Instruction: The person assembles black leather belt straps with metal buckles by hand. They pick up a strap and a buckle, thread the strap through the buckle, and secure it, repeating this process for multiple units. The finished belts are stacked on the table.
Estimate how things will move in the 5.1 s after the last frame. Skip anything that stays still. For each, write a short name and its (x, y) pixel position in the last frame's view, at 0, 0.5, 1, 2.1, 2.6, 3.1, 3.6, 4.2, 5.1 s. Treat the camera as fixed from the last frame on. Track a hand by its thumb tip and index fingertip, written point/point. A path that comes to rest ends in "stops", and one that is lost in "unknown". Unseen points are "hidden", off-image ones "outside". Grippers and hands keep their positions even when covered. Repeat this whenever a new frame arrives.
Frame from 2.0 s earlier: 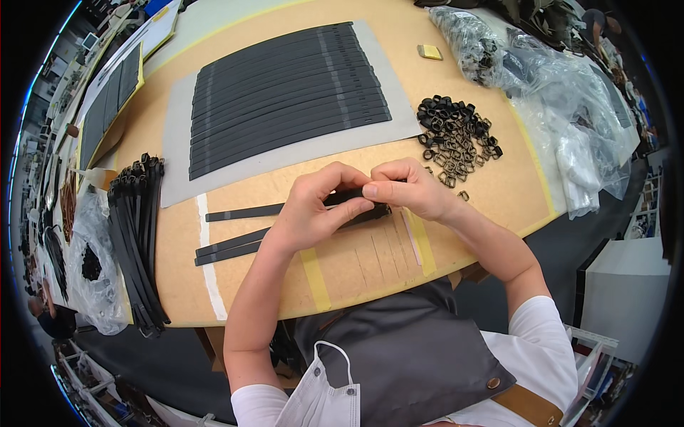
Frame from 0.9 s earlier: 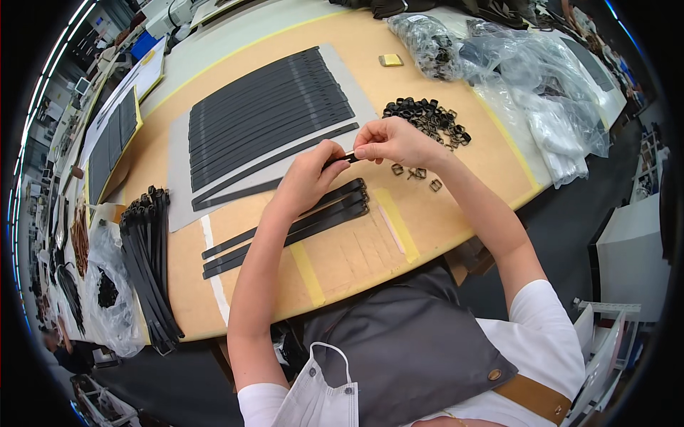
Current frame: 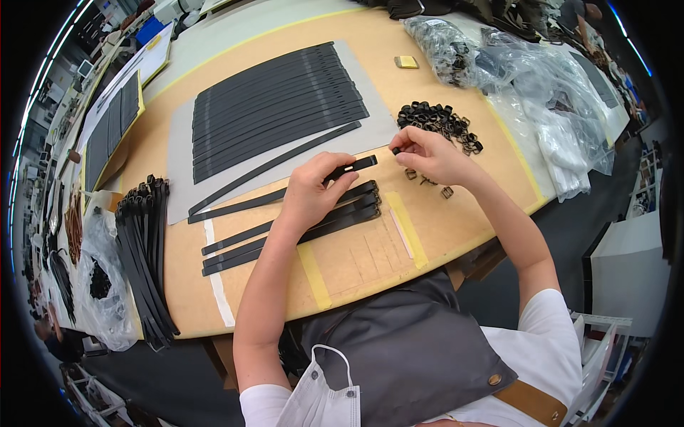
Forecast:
black leather strap: (280, 194) (270, 196) (267, 200) (242, 204) (263, 205) (267, 207) (259, 209) (266, 212) (256, 212)
small black keeper loop: (397, 151) (358, 156) (351, 156) (302, 172) (313, 176) (320, 181) (323, 187) (330, 192) (332, 180)
metal buckle: hidden hidden hidden hidden (411, 173) (398, 180) (369, 179) (343, 189) (344, 173)
left hand: (354, 176)/(351, 161) (345, 169)/(341, 155) (349, 167)/(345, 145) (318, 176)/(313, 161) (331, 177)/(326, 166) (332, 184)/(330, 172) (335, 193)/(331, 184) (341, 200)/(337, 187) (332, 190)/(324, 177)
right hand: (398, 159)/(393, 150) (363, 150)/(357, 152) (353, 137)/(346, 152) (323, 156)/(332, 165) (391, 147)/(395, 152) (404, 181)/(406, 177) (370, 172)/(369, 172) (349, 187)/(350, 182) (369, 159)/(352, 162)

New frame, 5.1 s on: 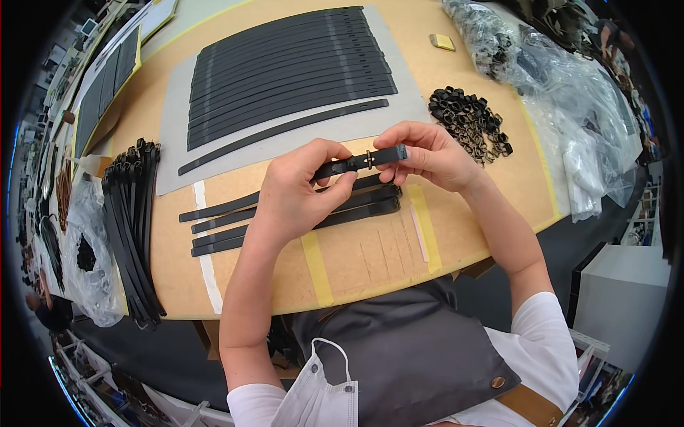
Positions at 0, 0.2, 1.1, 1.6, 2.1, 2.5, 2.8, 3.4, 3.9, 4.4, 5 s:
black leather strap: (258, 197) (262, 199) (272, 206) (272, 206) (272, 207) (276, 203) (275, 202) (262, 193) (284, 192) (245, 208) (245, 208)
black leather strap: (280, 128) (280, 128) (280, 128) (280, 128) (280, 128) (280, 128) (280, 128) (280, 128) (282, 129) (265, 164) (272, 167)
small black keeper loop: (352, 164) (365, 175) (366, 187) (366, 189) hidden hidden hidden hidden hidden hidden hidden
metal buckle: (369, 160) (377, 174) hidden hidden hidden hidden hidden hidden (398, 162) (400, 164) hidden
small black keeper loop: hidden hidden hidden hidden hidden hidden hidden hidden hidden (428, 136) (396, 149)
left hand: (350, 176)/(343, 160) (356, 185)/(355, 168) (359, 197)/(356, 183) (359, 198)/(357, 184) (363, 200)/(360, 184) (364, 199)/(365, 185) (368, 203)/(367, 186) (346, 197)/(346, 184) (350, 172)/(347, 165) (340, 155)/(345, 136) (355, 161)/(354, 149)
right hand: (402, 148)/(379, 147) (390, 166)/(375, 160) (374, 184)/(376, 189) (373, 186)/(377, 191) (374, 188)/(380, 190) (373, 190)/(375, 194) (368, 193)/(378, 204) (373, 181)/(384, 196) (381, 111)/(381, 102) (386, 122)/(388, 119) (406, 144)/(397, 135)

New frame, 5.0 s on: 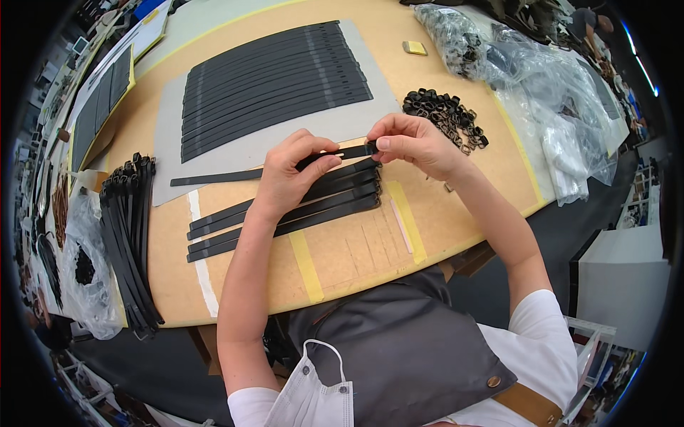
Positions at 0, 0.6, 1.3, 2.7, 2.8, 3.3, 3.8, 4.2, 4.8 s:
black leather strap: (260, 174) (258, 192) (251, 198) (250, 196) (252, 198) (259, 198) (265, 193) (251, 197) (268, 198)
small black keeper loop: (372, 147) (334, 166) (318, 170) (316, 171) (322, 174) (333, 181) (339, 179) (336, 166) (344, 177)
metal buckle: hidden (439, 169) (433, 169) (363, 158) (360, 162) (345, 174) (347, 174) (349, 159) hidden
left hand: (335, 161)/(333, 151) (343, 177)/(338, 159) (327, 172)/(321, 165) (335, 177)/(324, 167) (337, 181)/(328, 170) (342, 191)/(336, 178) (350, 189)/(340, 174) (335, 179)/(325, 165) (350, 194)/(348, 179)
right hand: (381, 142)/(372, 135) (354, 154)/(348, 142) (437, 177)/(431, 170) (369, 150)/(361, 155) (363, 159)/(356, 162) (354, 179)/(350, 169) (349, 176)/(349, 164) (380, 141)/(362, 148) (350, 187)/(350, 189)

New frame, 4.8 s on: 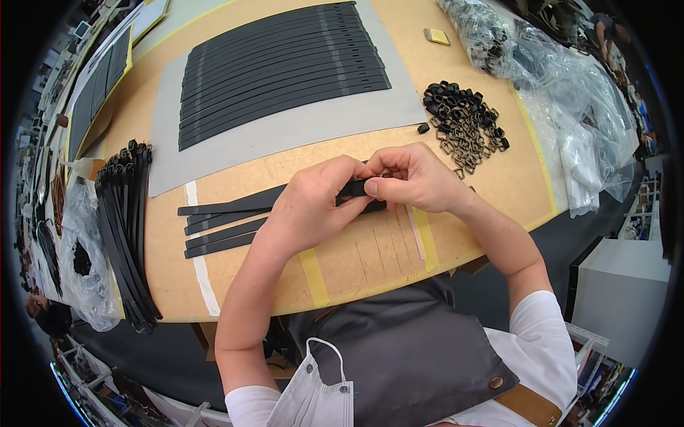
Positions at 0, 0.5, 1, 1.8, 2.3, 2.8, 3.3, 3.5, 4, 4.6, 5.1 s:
black leather strap: (273, 197) (261, 205) (262, 204) (266, 207) (267, 205) (254, 193) (282, 192) hidden hidden hidden hidden
bundle of buckled black straps: hidden hidden hidden hidden hidden hidden hidden (270, 207) (312, 298) (261, 330) (86, 269)
left hand: (363, 195)/(363, 179) (359, 199)/(352, 184) (357, 198)/(352, 183) (363, 199)/(360, 182) (366, 200)/(368, 181) (339, 195)/(348, 180) (241, 201)/(235, 198) (244, 203)/(241, 196) (280, 328)/(271, 323) (279, 350)/(290, 328) (90, 271)/(95, 256)
right hand: (364, 188)/(364, 189) (373, 182)/(370, 187) (370, 182)/(371, 189) (370, 181)/(370, 187) (368, 189)/(369, 192) (366, 188)/(382, 192) (346, 176)/(358, 148) (282, 219)/(286, 162) (335, 306)/(296, 273) (340, 312)/(296, 275) (332, 288)/(293, 247)

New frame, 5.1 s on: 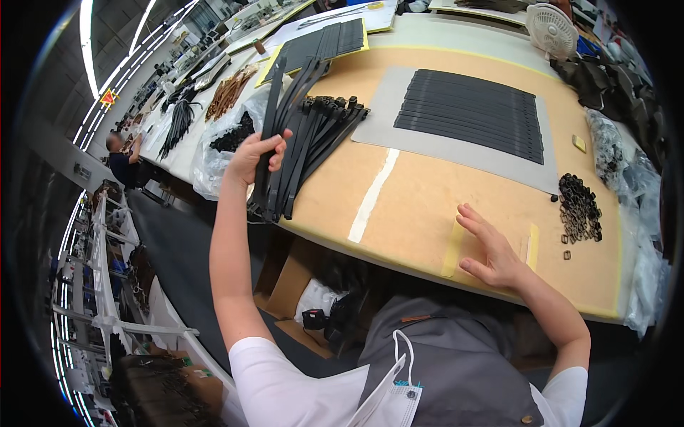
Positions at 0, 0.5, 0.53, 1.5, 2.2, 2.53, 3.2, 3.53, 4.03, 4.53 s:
bundle of buckled black straps: (274, 133) (296, 156) (296, 157) (307, 146) hidden hidden hidden hidden hidden hidden
batch of black leather straps: (470, 128) (470, 128) (470, 128) (470, 128) (470, 128) (469, 127) (466, 150) (458, 170) (458, 178) (460, 180)
left hand: (279, 136)/(288, 134) (297, 169)/(300, 167) (297, 170)/(300, 167) (303, 154)/(297, 144) (396, 129)/(376, 116) (432, 119)/(420, 100) (452, 140)/(442, 119) (444, 162)/(433, 131) (448, 168)/(436, 139) (449, 172)/(437, 141)
right hand: (464, 263)/(460, 217) (461, 265)/(457, 223) (461, 265)/(457, 223) (460, 273)/(453, 236) (542, 164)/(549, 157) (510, 131)/(523, 120) (499, 155)/(517, 136) (495, 185)/(515, 159) (497, 101)/(508, 97) (486, 107)/(501, 94)

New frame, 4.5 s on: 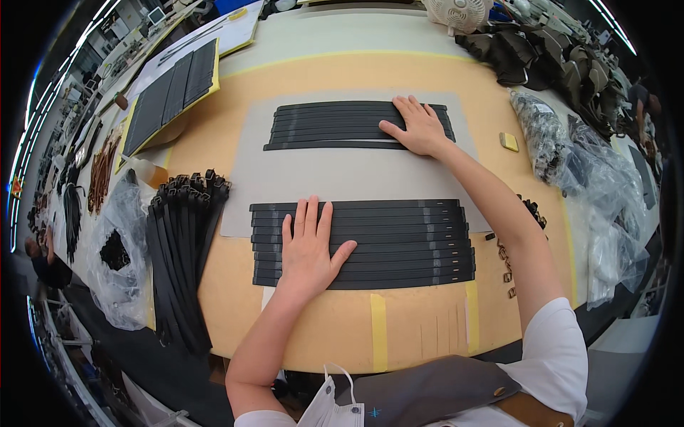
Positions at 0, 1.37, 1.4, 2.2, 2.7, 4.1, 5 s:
batch of black leather straps: (358, 123) (379, 172) stops
black leather strap: (364, 284) (382, 295) (383, 294) (368, 305) (387, 321) (379, 319) (380, 319)
small black keeper loop: (489, 237) (484, 283) (485, 286) (492, 293) (464, 302) (438, 301) (439, 301)
left hand: (351, 242)/(325, 204) (440, 293)/(441, 284) (439, 293)/(440, 283) (440, 293)/(438, 284) (454, 312)/(458, 295) (452, 305)/(452, 287) (453, 305)/(453, 287)
right hand: (383, 126)/(399, 99) (488, 277)/(485, 272) (490, 278)/(486, 273) (497, 288)/(491, 282) (469, 303)/(468, 286) (498, 265)/(491, 258) (503, 263)/(500, 253)

